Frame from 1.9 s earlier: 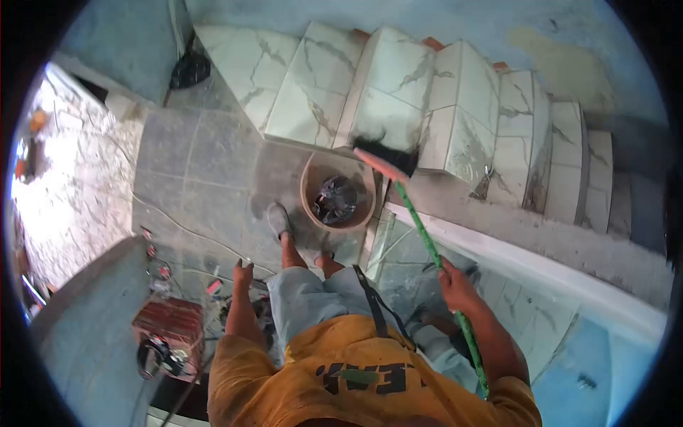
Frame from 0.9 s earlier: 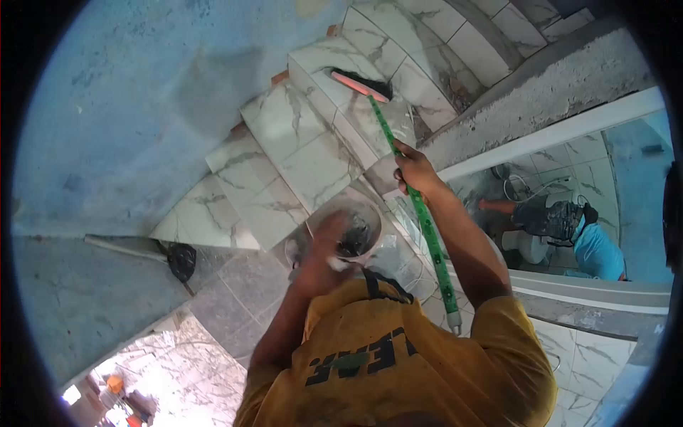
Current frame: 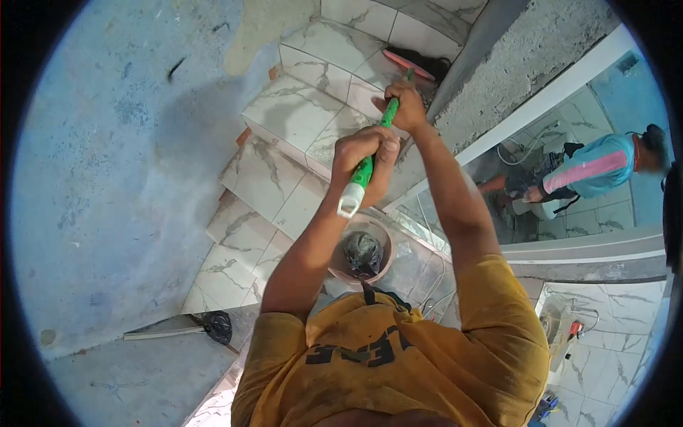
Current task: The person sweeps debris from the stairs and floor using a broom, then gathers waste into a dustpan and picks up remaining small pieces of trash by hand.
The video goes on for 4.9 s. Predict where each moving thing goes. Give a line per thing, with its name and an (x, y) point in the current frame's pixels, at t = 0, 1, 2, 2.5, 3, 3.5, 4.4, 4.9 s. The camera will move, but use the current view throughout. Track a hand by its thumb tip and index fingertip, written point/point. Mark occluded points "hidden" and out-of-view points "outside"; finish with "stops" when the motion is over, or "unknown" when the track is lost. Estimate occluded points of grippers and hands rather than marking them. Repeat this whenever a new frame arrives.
broom with green handle and pink head: (388, 115) (360, 149) (408, 206) (418, 205) (434, 204) (460, 282) (411, 292) (417, 253)
left hand: (390, 137)/(386, 151) (317, 213)/(323, 220) (474, 273)/(446, 273) (493, 268)/(462, 266) (511, 270)/(468, 274) outside/(511, 403) outside (487, 327)/(466, 325)
right hand: (381, 102)/(387, 98) (340, 115)/(365, 127) (370, 197)/(378, 182) (370, 193)/(384, 184) (382, 178)/(390, 186) (398, 271)/(405, 266) (363, 273)/(379, 274) (353, 224)/(366, 228)

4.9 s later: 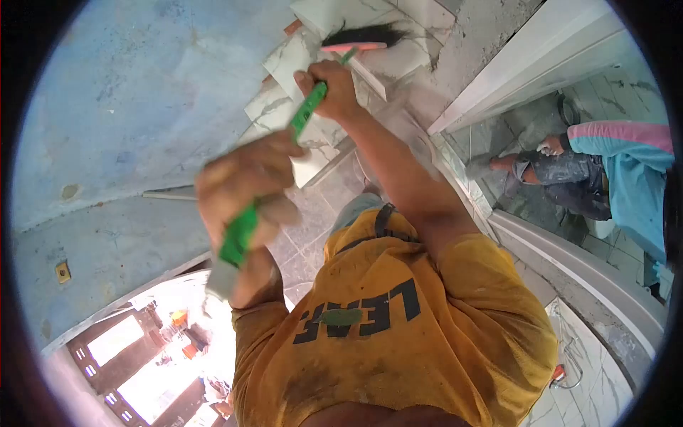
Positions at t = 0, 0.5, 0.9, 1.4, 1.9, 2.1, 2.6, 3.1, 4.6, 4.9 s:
broom with green handle and pink head: (313, 101) (274, 189) (249, 36) outside outside (422, 39) (308, 38) (273, 36) (351, 80) (317, 69)
left hand: (291, 216)/(274, 197) outside/(151, 414) (231, 140)/(207, 136) (253, 109)/(255, 82) (256, 99)/(259, 84) (257, 114)/(261, 102) (274, 84)/(279, 59) (282, 41)/(283, 41) (382, 104)/(380, 108) (346, 83)/(343, 84)
right hand: (291, 77)/(314, 87) (243, 184)/(275, 176) (243, 26)/(262, 32) outside outside (434, 19)/(423, 37) (305, 9)/(323, 50) (253, 3)/(273, 29) outside/(326, 16) outside/(243, 23)

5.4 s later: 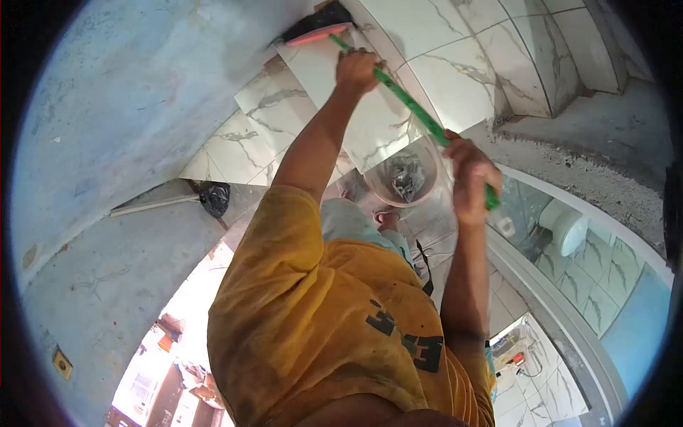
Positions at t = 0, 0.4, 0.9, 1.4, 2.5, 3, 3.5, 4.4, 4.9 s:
broom with green handle and pink head: (406, 98) (482, 234) (450, 185) (461, 229) (324, 171) (401, 256) (473, 294) (412, 258) (411, 265)
beige plastic basin holding debris and a black bag: (402, 175) (402, 175) (402, 175) (402, 175) (402, 175) (402, 175) (402, 175) (402, 175) (391, 191)
left hand: (390, 67)/(377, 67) (467, 217)/(460, 213) (444, 168)/(443, 157) (453, 212)/(444, 210) (327, 151)/(320, 150) (404, 242)/(400, 240) (470, 291)/(469, 285) (386, 202)/(379, 205) (381, 192)/(376, 186)
right hand: (483, 173)/(458, 171) (584, 352)/(552, 357) (559, 368)/(534, 365) (573, 421)/(552, 403) (340, 212)/(353, 219) (444, 314)/(448, 314) (482, 343)/(482, 327) (408, 279)/(410, 275) (396, 285)/(398, 285)

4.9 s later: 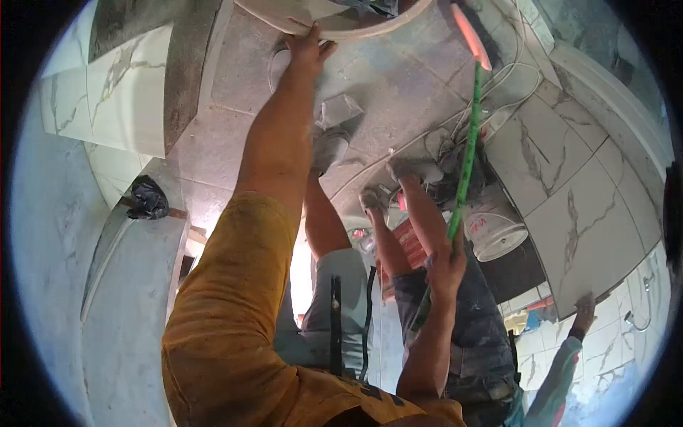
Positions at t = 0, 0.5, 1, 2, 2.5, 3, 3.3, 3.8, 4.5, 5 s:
broom with green handle and pink head: (466, 171) (370, 256) (378, 158) (303, 110) (299, 329) (376, 234) (311, 286) (326, 292) (318, 351) (322, 327)
beige plastic basin holding debris and a black bag: (336, 11) (326, 59) (250, 210) (178, 329) (182, 323) (177, 326) (178, 329) (182, 324) (179, 322) (173, 319)
left hand: (317, 24)/(306, 22) (280, 79)/(267, 62) (210, 236)/(206, 216) (182, 357)/(169, 349) (168, 352)/(156, 342) (163, 365)/(148, 351) (163, 361)/(149, 349) (162, 358)/(149, 345) (154, 352)/(141, 339) (146, 350)/(134, 337)
right hand: (440, 243)/(446, 230) (356, 332)/(364, 318) (370, 200)/(383, 176) (303, 155)/(322, 119) (306, 346)/(310, 332) (367, 262)/(374, 246) (313, 315)/(317, 302) (316, 314)/(327, 303) (311, 368)/(316, 357) (321, 340)/(322, 330)

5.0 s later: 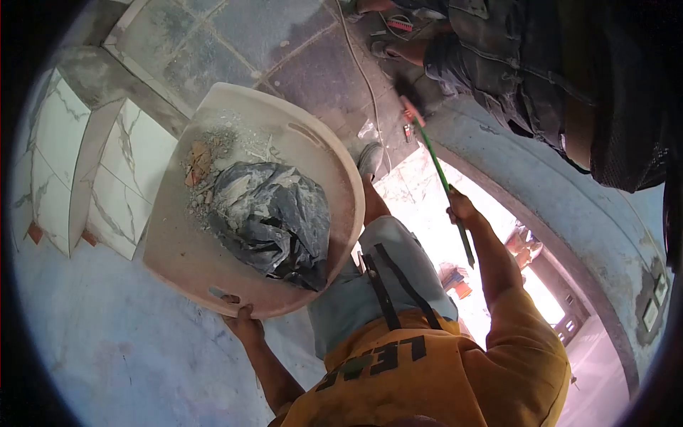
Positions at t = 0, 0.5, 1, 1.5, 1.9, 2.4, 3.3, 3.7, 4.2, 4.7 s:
broom with green handle and pink head: (442, 179) (450, 188) (449, 217) (447, 199) (443, 183) (440, 180) (436, 138) (435, 134) (432, 140) (446, 127)
beige plastic basin holding debris and a black bag: (254, 201) (256, 203) (258, 211) (305, 200) (320, 192) (313, 187) stops
long white power cable: (367, 83) (367, 83) (367, 83) (367, 83) (367, 83) (367, 83) (367, 83) (392, 125) (403, 124) (403, 124)
left hand: (248, 308)/(229, 295) (244, 304)/(229, 292) (262, 303)/(245, 295) (315, 260)/(301, 257) (321, 234)/(314, 233) (310, 235)/(307, 233) (405, 162)/(398, 162) (411, 154)/(408, 152) (405, 146)/(403, 144) (386, 117)/(385, 112)
right hand: (452, 191)/(448, 187) (456, 208)/(454, 200) (457, 252)/(458, 238) (462, 237)/(462, 225) (462, 233)/(463, 224) (456, 228)/(458, 216) (461, 195)/(463, 181) (462, 196)/(462, 182) (460, 199)/(459, 184) (466, 204)/(466, 191)

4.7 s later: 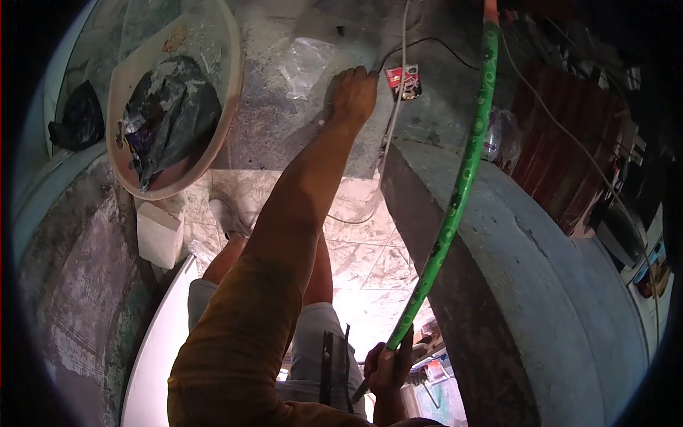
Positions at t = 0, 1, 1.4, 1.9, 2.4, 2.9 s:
broom with green handle and pink head: (466, 176) (438, 176) (451, 181) (408, 171) (300, 309) (153, 196)
long white power cable: (395, 115) (395, 115) (395, 115) (397, 103) outside outside
square red and black sachet: (403, 82) (285, 78) (264, 79) (264, 79) hidden hidden
thin black cord with plug: (429, 39) (429, 39) (431, 48) (457, 38) outside hidden
left hand: (368, 84)/(375, 78) (305, 83)/(294, 66) (390, 85)/(380, 76) (386, 161)/(400, 137) (149, 202)/(174, 189) (160, 194)/(165, 185)
right hand: (385, 349)/(402, 321) (377, 362)/(397, 331) (388, 349)/(407, 322) (381, 314)/(406, 281) (298, 413)/(317, 390) (196, 356)/(216, 293)

